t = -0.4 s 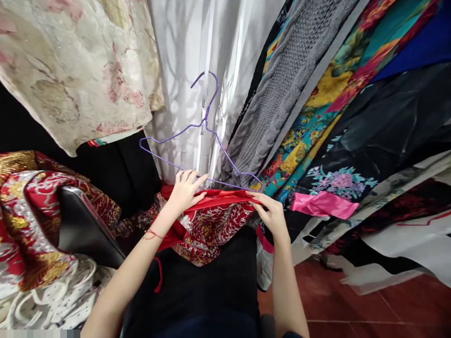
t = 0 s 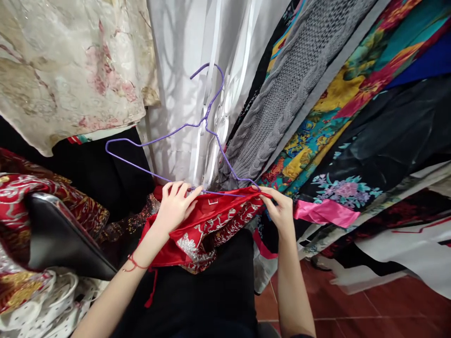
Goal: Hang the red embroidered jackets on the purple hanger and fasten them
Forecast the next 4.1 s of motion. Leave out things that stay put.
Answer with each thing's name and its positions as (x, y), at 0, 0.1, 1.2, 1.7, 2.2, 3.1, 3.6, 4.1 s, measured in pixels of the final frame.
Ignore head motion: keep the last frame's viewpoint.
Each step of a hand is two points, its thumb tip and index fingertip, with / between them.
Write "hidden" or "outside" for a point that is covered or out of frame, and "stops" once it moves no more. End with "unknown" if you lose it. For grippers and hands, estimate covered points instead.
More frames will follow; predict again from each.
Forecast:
red embroidered skirt with drawstring: (204, 228) (206, 226) (202, 223) (191, 211) (188, 210) (189, 203) (193, 200) (190, 203)
left hand: (192, 198)/(201, 187) (192, 199)/(204, 188) (160, 212)/(157, 212) (127, 168)/(123, 169) unknown
right hand: (261, 195)/(255, 193) (260, 184)/(254, 183) (227, 176)/(231, 183) (237, 175)/(238, 178) (237, 176)/(238, 181) (177, 199)/(186, 188) (208, 272)/(201, 281) (208, 270)/(208, 276)

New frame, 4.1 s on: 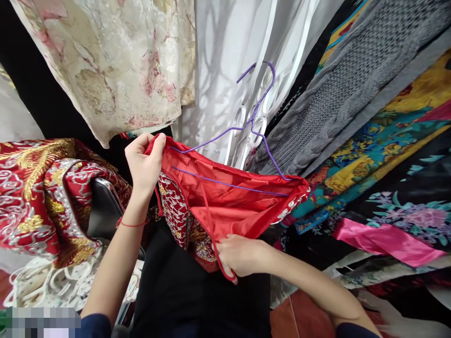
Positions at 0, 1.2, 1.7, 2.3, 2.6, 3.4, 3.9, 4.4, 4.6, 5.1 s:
red embroidered skirt with drawstring: (218, 202) (218, 199) (222, 197) (227, 190) (230, 187) (233, 187) (233, 187) (232, 189) stops
left hand: (167, 131)/(153, 157) (184, 120)/(184, 141) (190, 123)/(183, 143) (181, 174)/(182, 179) (194, 193)/(191, 192) (197, 190)/(198, 195) (194, 186)/(195, 189) (198, 187)/(197, 190) (196, 186)/(195, 190) (195, 180)/(194, 185)
right hand: (229, 270)/(229, 277) (197, 141)/(190, 134) (186, 159)/(191, 135) (197, 141)/(194, 145) (190, 142)/(195, 145) stops

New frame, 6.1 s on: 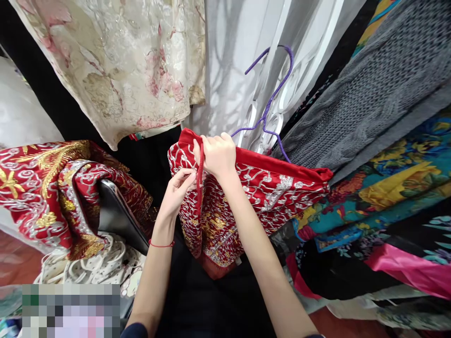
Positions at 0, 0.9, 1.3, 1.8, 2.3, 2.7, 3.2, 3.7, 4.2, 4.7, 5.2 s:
red embroidered skirt with drawstring: (236, 199) (231, 222) (231, 222) (227, 226) (229, 217) (233, 214) (235, 225) (234, 218) (236, 230) (234, 236) (236, 228)
left hand: (197, 175)/(196, 176) (188, 192)/(186, 189) (192, 188)/(194, 180) (191, 192)/(187, 197) (192, 136)/(186, 142) (174, 126)/(178, 135) (193, 162)/(190, 135) (175, 133)/(174, 137) (185, 159)/(180, 152) (171, 181)/(164, 169) (183, 233)/(190, 219)
right hand: (192, 140)/(198, 145) (193, 181)/(190, 183) (191, 187)/(190, 187) (198, 165)/(191, 160) (314, 183)/(304, 187) (345, 152)/(326, 160) (316, 187)/(315, 170) (312, 164)/(330, 177) (223, 179)/(229, 188) (180, 200)/(180, 207) (186, 229)/(191, 224)

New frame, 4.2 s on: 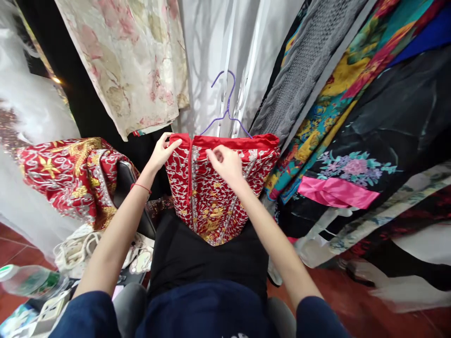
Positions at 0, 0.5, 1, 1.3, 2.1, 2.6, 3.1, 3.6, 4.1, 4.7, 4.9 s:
left hand: (182, 141)/(177, 139) (173, 156)/(168, 149) (184, 189)/(188, 183) (185, 198)/(188, 195) (194, 194)/(196, 194) (197, 175)/(194, 174) (196, 177)/(190, 171) (190, 179)/(191, 179) (197, 179)/(197, 179) (177, 155)/(176, 164) (170, 115)/(167, 128)
right hand: (208, 150)/(212, 158) (181, 163)/(181, 172) (186, 187)/(189, 186) (186, 198)/(179, 201) (197, 186)/(198, 188) (196, 186)/(196, 192) (194, 178)/(191, 183) (196, 183)/(193, 189) unknown

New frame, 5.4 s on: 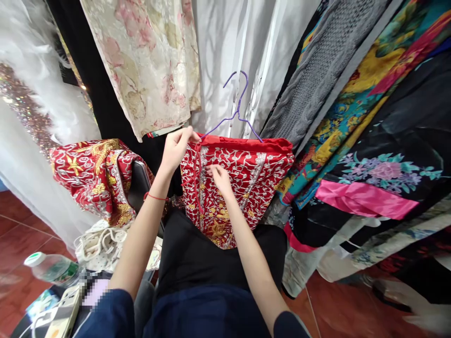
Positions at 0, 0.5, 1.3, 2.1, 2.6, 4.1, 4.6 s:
left hand: (190, 129)/(197, 143) (197, 153)/(198, 152) (194, 148)/(193, 149) (200, 146)/(200, 148) (206, 146)/(203, 149) (199, 143)/(196, 140) (192, 137)/(187, 141)
right hand: (209, 166)/(205, 171) (197, 148)/(195, 152) (204, 136)/(199, 146) (204, 144)/(200, 146) (206, 145)/(201, 145) (261, 144)/(265, 141) (280, 155)/(279, 157)

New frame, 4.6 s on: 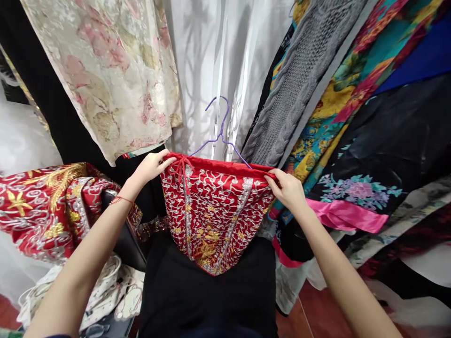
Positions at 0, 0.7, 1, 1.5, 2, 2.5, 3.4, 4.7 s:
red embroidered skirt with drawstring: (213, 208) (212, 197) (211, 195) (208, 196) (205, 198) (213, 204) (200, 221) (200, 221)
red jacket with gold embroidery: (53, 208) (53, 208) (53, 208) (53, 208) (53, 208) (53, 208) (53, 208) (133, 193)
left hand: (175, 160)/(169, 164) (173, 154)/(171, 159) (172, 155)/(172, 161) (170, 158)/(170, 163) (163, 162)/(162, 166) (165, 180)/(162, 170) unknown
right hand: (265, 176)/(264, 177) (256, 157)/(259, 167) (258, 163)/(260, 175) (259, 165)/(262, 177) (262, 170)/(262, 176) (255, 171)/(260, 169) (147, 241)/(144, 237) (131, 185)/(121, 180)

